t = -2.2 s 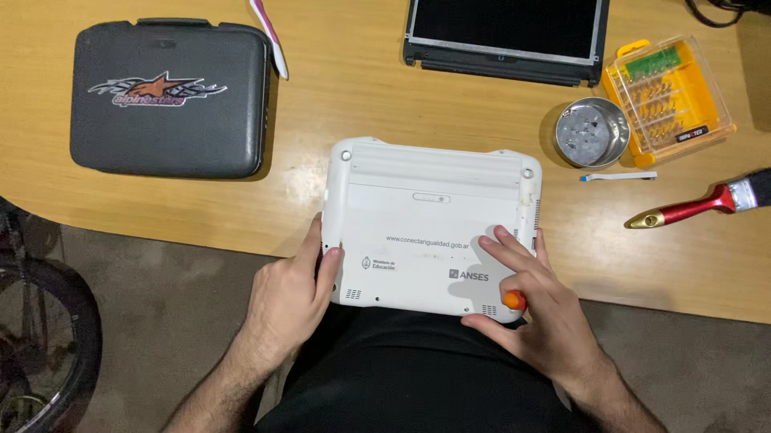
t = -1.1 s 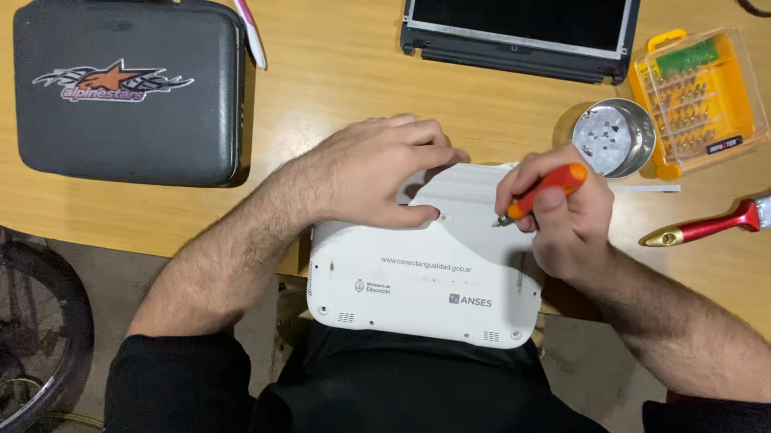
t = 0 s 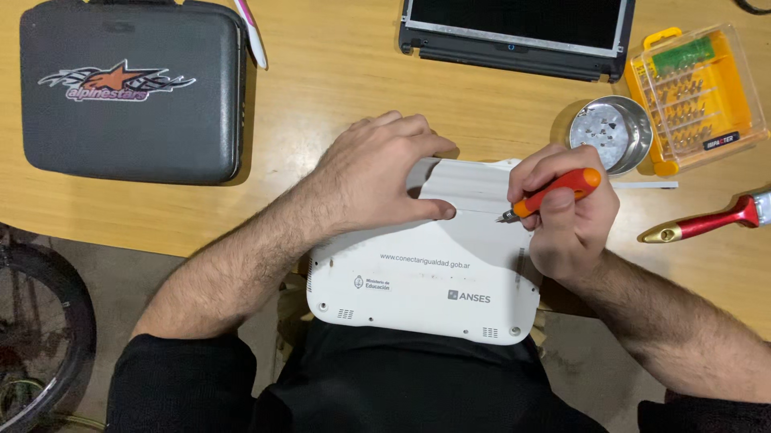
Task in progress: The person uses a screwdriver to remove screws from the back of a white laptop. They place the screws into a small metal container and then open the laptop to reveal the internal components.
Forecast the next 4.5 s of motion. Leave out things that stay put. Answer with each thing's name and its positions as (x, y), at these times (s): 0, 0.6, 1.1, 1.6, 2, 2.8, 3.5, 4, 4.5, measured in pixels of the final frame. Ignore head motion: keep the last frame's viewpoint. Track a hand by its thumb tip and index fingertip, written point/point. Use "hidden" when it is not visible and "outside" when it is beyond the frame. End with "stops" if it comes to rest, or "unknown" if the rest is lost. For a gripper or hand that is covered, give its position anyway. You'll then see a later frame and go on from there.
orange-red screwdriver: (549, 196) (501, 264) (487, 268) (486, 267) (480, 262) (493, 272) (491, 267) stops
white laptop battery: (460, 184) (448, 184) (446, 184) (447, 185) (448, 185) (449, 141) (335, 30) (334, 46) (341, 12)
left hand: (452, 217)/(454, 152) (453, 218)/(449, 153) (454, 218)/(450, 155) (454, 218)/(450, 156) (454, 218)/(450, 162) (439, 151)/(415, 133) (338, 50)/(312, 31) (339, 85)/(315, 39) (339, 65)/(328, 12)
right hand: (564, 185)/(534, 181) (474, 254)/(491, 259) (468, 251)/(487, 263) (464, 248)/(508, 272) (464, 255)/(497, 276) (468, 250)/(481, 272) (465, 249)/(486, 258) (464, 248)/(484, 253) (461, 251)/(479, 252)

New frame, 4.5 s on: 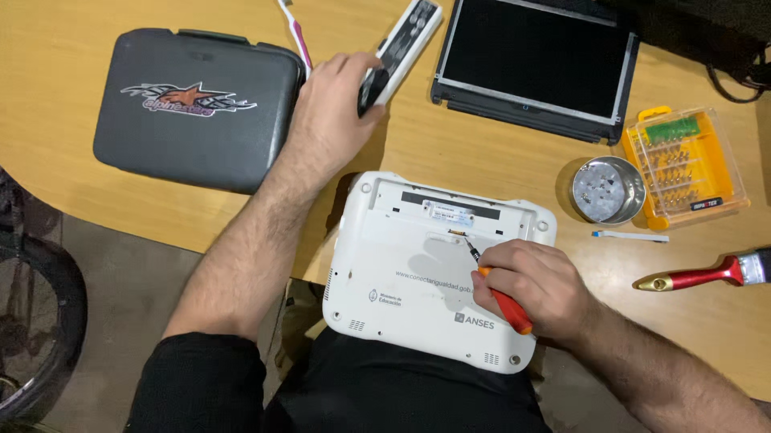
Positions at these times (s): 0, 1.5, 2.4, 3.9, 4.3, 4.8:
white laptop base: (438, 271) (436, 304) stops
orange-red screwdriver: (498, 289) (528, 237) (517, 244) (501, 265) (510, 256) (525, 245)
small round metal container: (607, 190) (607, 190) (607, 190) (607, 190) (586, 190) (497, 184)
left hand: (378, 108)/(375, 65) (447, 219)/(440, 229) (448, 225)/(436, 229) (487, 220)/(515, 201) (540, 200)/(547, 191) (463, 190)/(473, 177)
right hand: (471, 276)/(488, 276) (501, 240)/(542, 225) (505, 251)/(519, 240) (486, 282)/(489, 253) (518, 264)/(491, 248) (543, 244)/(503, 231)

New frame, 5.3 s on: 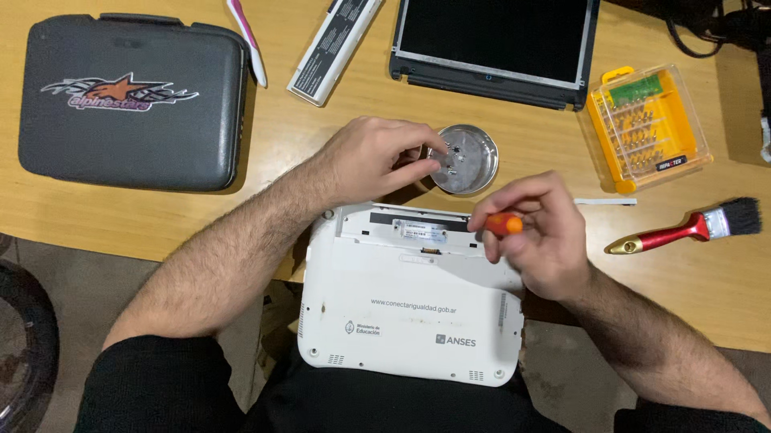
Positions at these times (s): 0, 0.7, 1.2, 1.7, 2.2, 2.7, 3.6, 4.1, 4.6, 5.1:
orange-red screwdriver: (498, 224) (529, 167) (510, 168) (516, 169) (423, 188) (411, 208) (401, 217) (392, 209) (395, 212) (401, 215)
left hand: (437, 165)/(445, 153) (443, 174)/(451, 162) (445, 171)/(455, 163) (447, 160)/(461, 141) (376, 211)/(389, 204) (372, 207)/(389, 205) stops
right hand: (508, 241)/(496, 201) (593, 171)/(556, 149) (563, 180)/(533, 153) (570, 184)/(545, 147) (402, 192)/(409, 171) (389, 211)/(401, 200) (376, 237)/(386, 214) (387, 223)/(371, 183) (407, 215)/(369, 200) (403, 231)/(397, 204)

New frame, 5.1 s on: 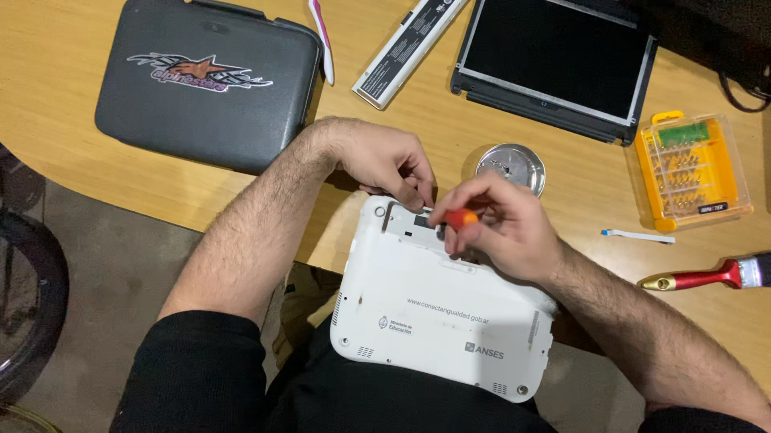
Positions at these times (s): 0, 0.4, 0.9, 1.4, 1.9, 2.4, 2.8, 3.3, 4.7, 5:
orange-red screwdriver: (457, 218) (454, 216) (457, 220) (458, 208) (547, 188) (471, 239) (507, 219) (579, 162) (496, 233) (499, 239)
left hand: (418, 209)/(433, 211) (418, 208)/(430, 210) (419, 208)/(429, 209) (417, 209)/(429, 211) (420, 207)/(430, 211) (421, 210)/(431, 211) (420, 209)/(430, 212) (419, 209)/(426, 215) (448, 221)/(454, 224) (448, 219)/(451, 224)
right hand: (459, 233)/(452, 207) (463, 215)/(438, 214) (473, 244)/(453, 194) (457, 219)/(443, 200) (538, 191)/(527, 178) (446, 235)/(444, 228) (489, 222)/(488, 209) (560, 161)/(578, 154) (474, 233)/(488, 225) (488, 252)/(476, 229)

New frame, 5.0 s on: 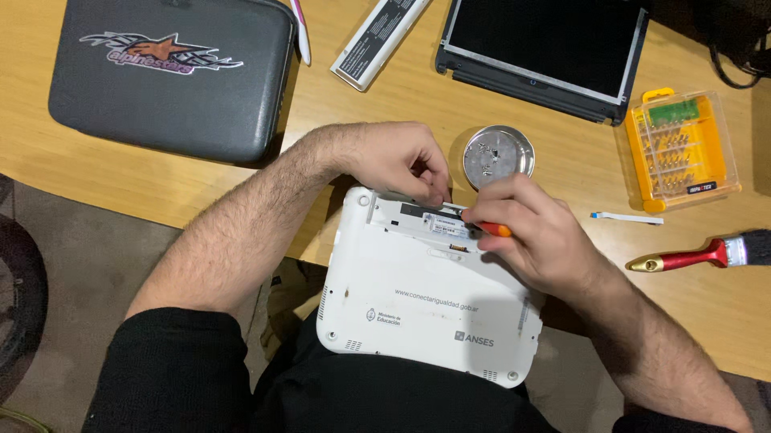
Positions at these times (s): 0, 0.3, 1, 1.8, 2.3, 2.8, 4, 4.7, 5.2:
orange-red screwdriver: (488, 226) (488, 215) (491, 222) (491, 221) (493, 221) (493, 217) (487, 213) (496, 215) (541, 161)
right hand: (477, 240)/(464, 216) (495, 225)/(495, 204) (493, 243)/(496, 195) (496, 238)/(494, 213) (503, 221)/(472, 213) (499, 232)/(492, 203) (492, 227)/(488, 202) (507, 231)/(493, 205) (514, 167)/(525, 152)

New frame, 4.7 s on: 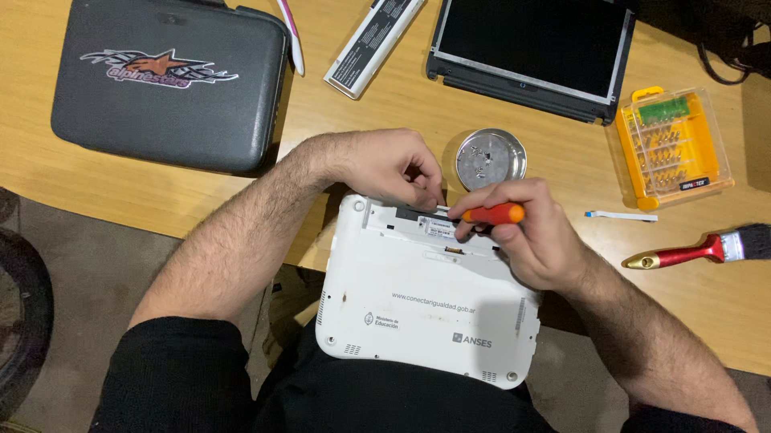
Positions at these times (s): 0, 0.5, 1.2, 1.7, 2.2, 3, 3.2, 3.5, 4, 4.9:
orange-red screwdriver: (488, 215) (532, 161) (514, 197) (395, 194) (393, 194) (370, 203) (379, 215) (380, 208) (378, 196) (375, 197)
left hand: (431, 208)/(427, 212) (432, 211)/(433, 213) (421, 210)/(435, 213) (365, 195)/(386, 194) (365, 197)/(377, 194) (365, 191)/(370, 194) (369, 196)/(374, 196) (370, 197)/(375, 196) (368, 200)/(373, 195) (367, 196)/(367, 194)
right hand: (498, 231)/(485, 206) (506, 168)/(516, 153) (487, 204)/(509, 180) (380, 212)/(381, 182) (379, 207)/(384, 184) (378, 208)/(362, 196) (374, 224)/(362, 217) (377, 221)/(368, 205) (391, 188)/(358, 187) (391, 186)/(355, 192)

